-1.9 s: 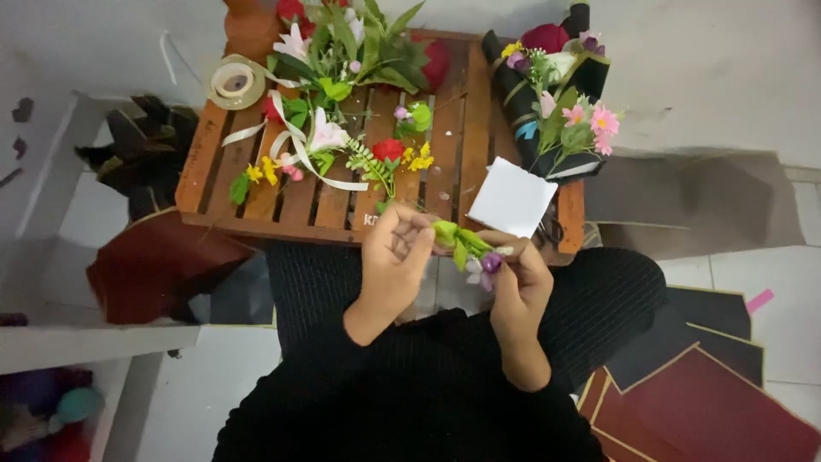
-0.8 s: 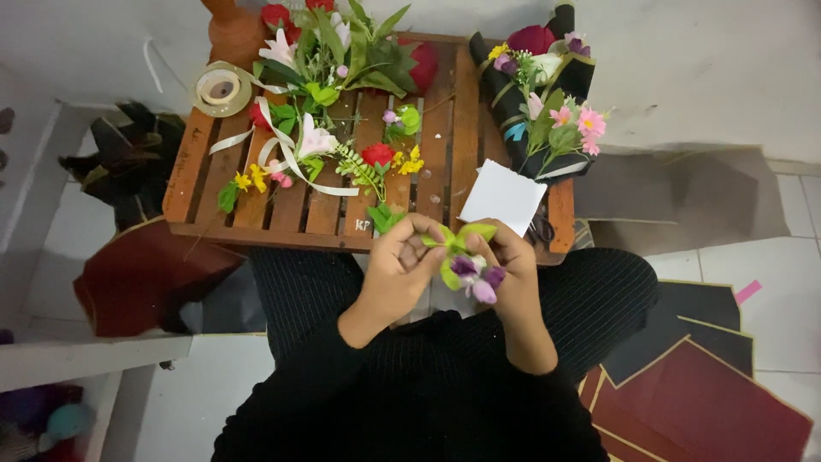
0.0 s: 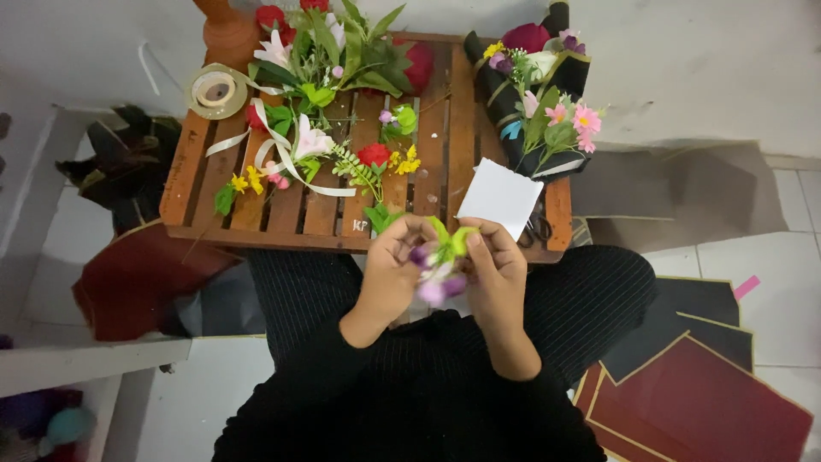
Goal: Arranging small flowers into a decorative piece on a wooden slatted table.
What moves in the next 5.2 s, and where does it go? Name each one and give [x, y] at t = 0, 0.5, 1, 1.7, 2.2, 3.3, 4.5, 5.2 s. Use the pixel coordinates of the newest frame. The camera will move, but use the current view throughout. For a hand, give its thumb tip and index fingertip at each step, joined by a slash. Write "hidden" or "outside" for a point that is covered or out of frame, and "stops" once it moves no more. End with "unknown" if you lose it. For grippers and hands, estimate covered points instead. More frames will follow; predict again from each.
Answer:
purple and pink flower sprig with green leaves: [441, 263] [459, 262] [436, 248] [420, 247] [417, 241] [437, 257] [446, 258] [427, 241]
left hand: [442, 246]/[437, 237] [441, 244]/[438, 231] [446, 251]/[443, 224] [435, 250]/[437, 236] [430, 252]/[431, 232] [453, 249]/[450, 251] [445, 248]/[448, 247] [425, 245]/[435, 242]
right hand: [474, 234]/[464, 226] [467, 238]/[455, 249] [464, 233]/[453, 241] [451, 246]/[442, 250] [449, 252]/[437, 251] [464, 253]/[460, 248] [463, 254]/[463, 260] [468, 241]/[458, 252]

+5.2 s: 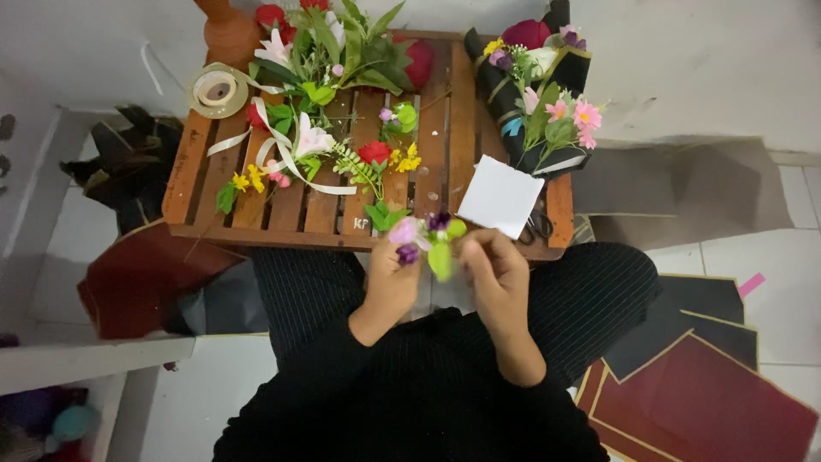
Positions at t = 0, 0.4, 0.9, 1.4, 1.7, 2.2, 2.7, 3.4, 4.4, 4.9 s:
purple and pink flower sprig with green leaves: [426, 240] [448, 253] [450, 245] [444, 235] [436, 223] [454, 242] [445, 223] [440, 231] [439, 237] [443, 245]
left hand: [424, 244]/[434, 240] [451, 258]/[458, 264] [445, 244]/[450, 250] [430, 238]/[441, 245] [420, 235]/[428, 239] [430, 238]/[441, 245] [425, 234]/[432, 234] [420, 234]/[424, 240] [429, 239]/[434, 245] [424, 245]/[434, 251]
right hand: [467, 240]/[456, 251] [460, 238]/[458, 244] [490, 236]/[482, 229] [457, 249]/[459, 252] [470, 244]/[467, 243] [453, 251]/[450, 268] [455, 247]/[452, 271] [438, 257]/[445, 278] [450, 236]/[438, 231] [476, 221]/[466, 229]

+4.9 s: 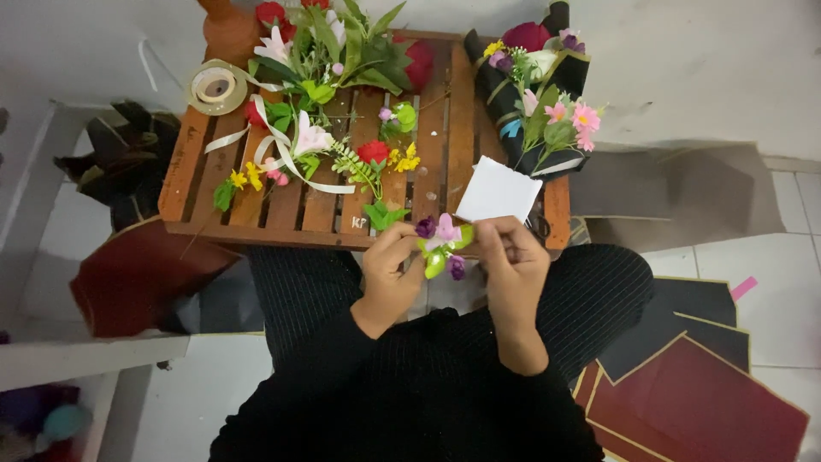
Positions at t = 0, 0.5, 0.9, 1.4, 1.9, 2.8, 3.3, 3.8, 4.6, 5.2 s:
purple and pink flower sprig with green leaves: [443, 244] [454, 255] [453, 253] [454, 253] [457, 255] [463, 264] [463, 263] [463, 259] [452, 252] [444, 258]
left hand: [424, 244]/[434, 250] [432, 242]/[440, 251] [427, 243]/[436, 252] [439, 253]/[441, 263] [466, 275]/[459, 280] [458, 301]/[462, 288] [457, 299]/[459, 288] [460, 296]/[462, 284] [448, 262]/[447, 268] [438, 249]/[441, 256]
right hand: [476, 219]/[466, 227] [468, 244]/[462, 230] [487, 235]/[467, 228] [461, 250]/[455, 250] [463, 261]/[464, 257] [471, 266]/[468, 257] [466, 260]/[472, 258] [469, 250]/[473, 251] [470, 242]/[469, 237] [485, 263]/[471, 222]

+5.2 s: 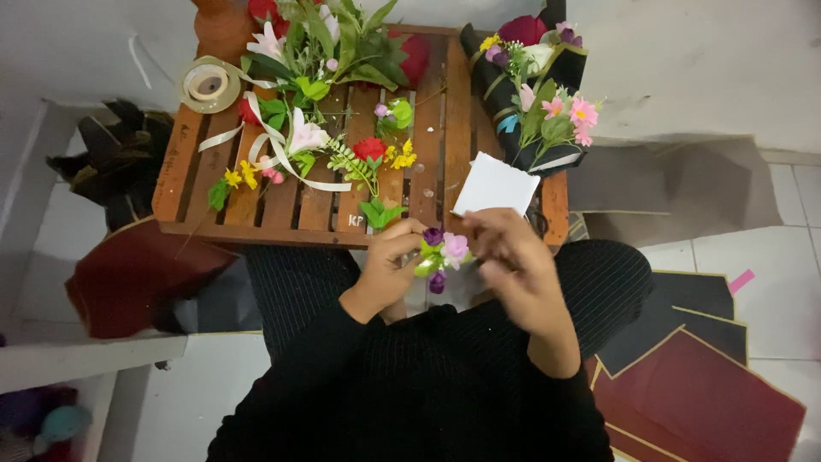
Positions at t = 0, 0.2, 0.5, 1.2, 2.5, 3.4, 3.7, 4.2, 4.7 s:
purple and pink flower sprig with green leaves: [443, 257] [438, 261] [438, 262] [432, 260] [440, 255] [424, 244] [431, 246] [433, 245] [426, 235]
left hand: [436, 247]/[439, 255] [438, 250]/[443, 253] [443, 254]/[441, 258] [437, 244]/[438, 250] [419, 236]/[433, 237] [415, 234]/[419, 249] [421, 235]/[422, 248] [419, 236]/[421, 246] [410, 231]/[417, 239]
right hand: [483, 262]/[469, 220] [454, 274]/[440, 234] [445, 271]/[436, 244] [465, 273]/[470, 236] [446, 244]/[447, 247] [424, 260]/[446, 246] [438, 261]/[452, 240] [437, 253]/[450, 229] [439, 261]/[451, 239]

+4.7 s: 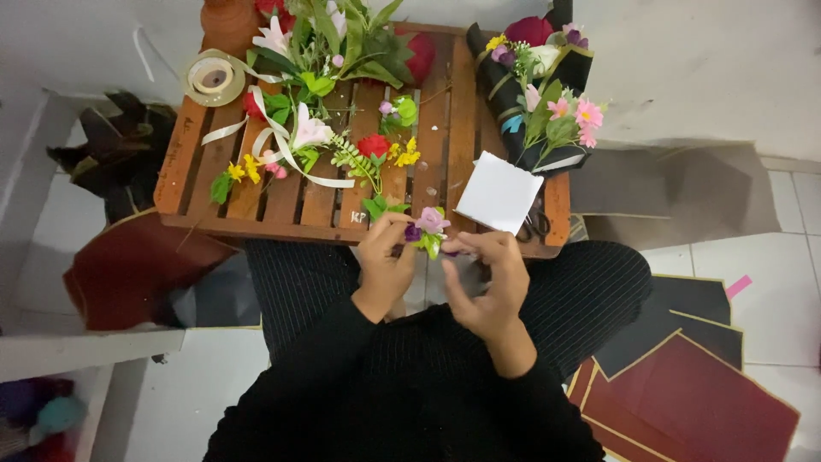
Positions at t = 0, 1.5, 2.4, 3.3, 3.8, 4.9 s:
right hand: [444, 256]/[457, 235] [451, 247]/[444, 229] [457, 247]/[447, 234] [460, 257]/[447, 238] [464, 251]/[449, 239] [472, 240]/[456, 235]

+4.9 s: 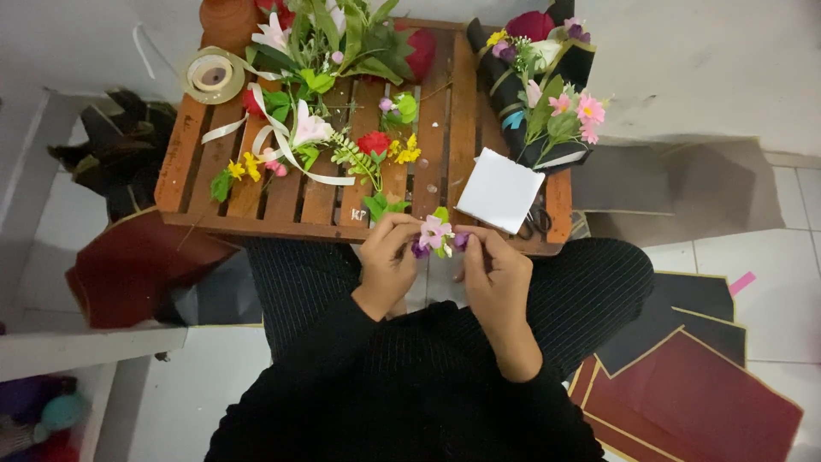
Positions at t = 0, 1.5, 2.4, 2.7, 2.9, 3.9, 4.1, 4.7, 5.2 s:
purple and pink flower sprig with green leaves: [439, 236] [438, 245] [437, 223] [424, 211] [426, 211] [429, 211] [444, 218] stops
left hand: [415, 230]/[426, 232] [421, 231]/[430, 239] [431, 232]/[426, 234] [433, 225]/[430, 230] [435, 229]/[427, 239] [429, 230]/[426, 217] [410, 234]/[422, 204] [425, 230]/[421, 223] [433, 233]/[417, 238]
right hand: [472, 237]/[455, 233] [466, 246]/[451, 217] [441, 239]/[442, 216] [430, 236]/[427, 225] [431, 240]/[430, 243] [430, 238]/[425, 247] [436, 235]/[431, 237] stops

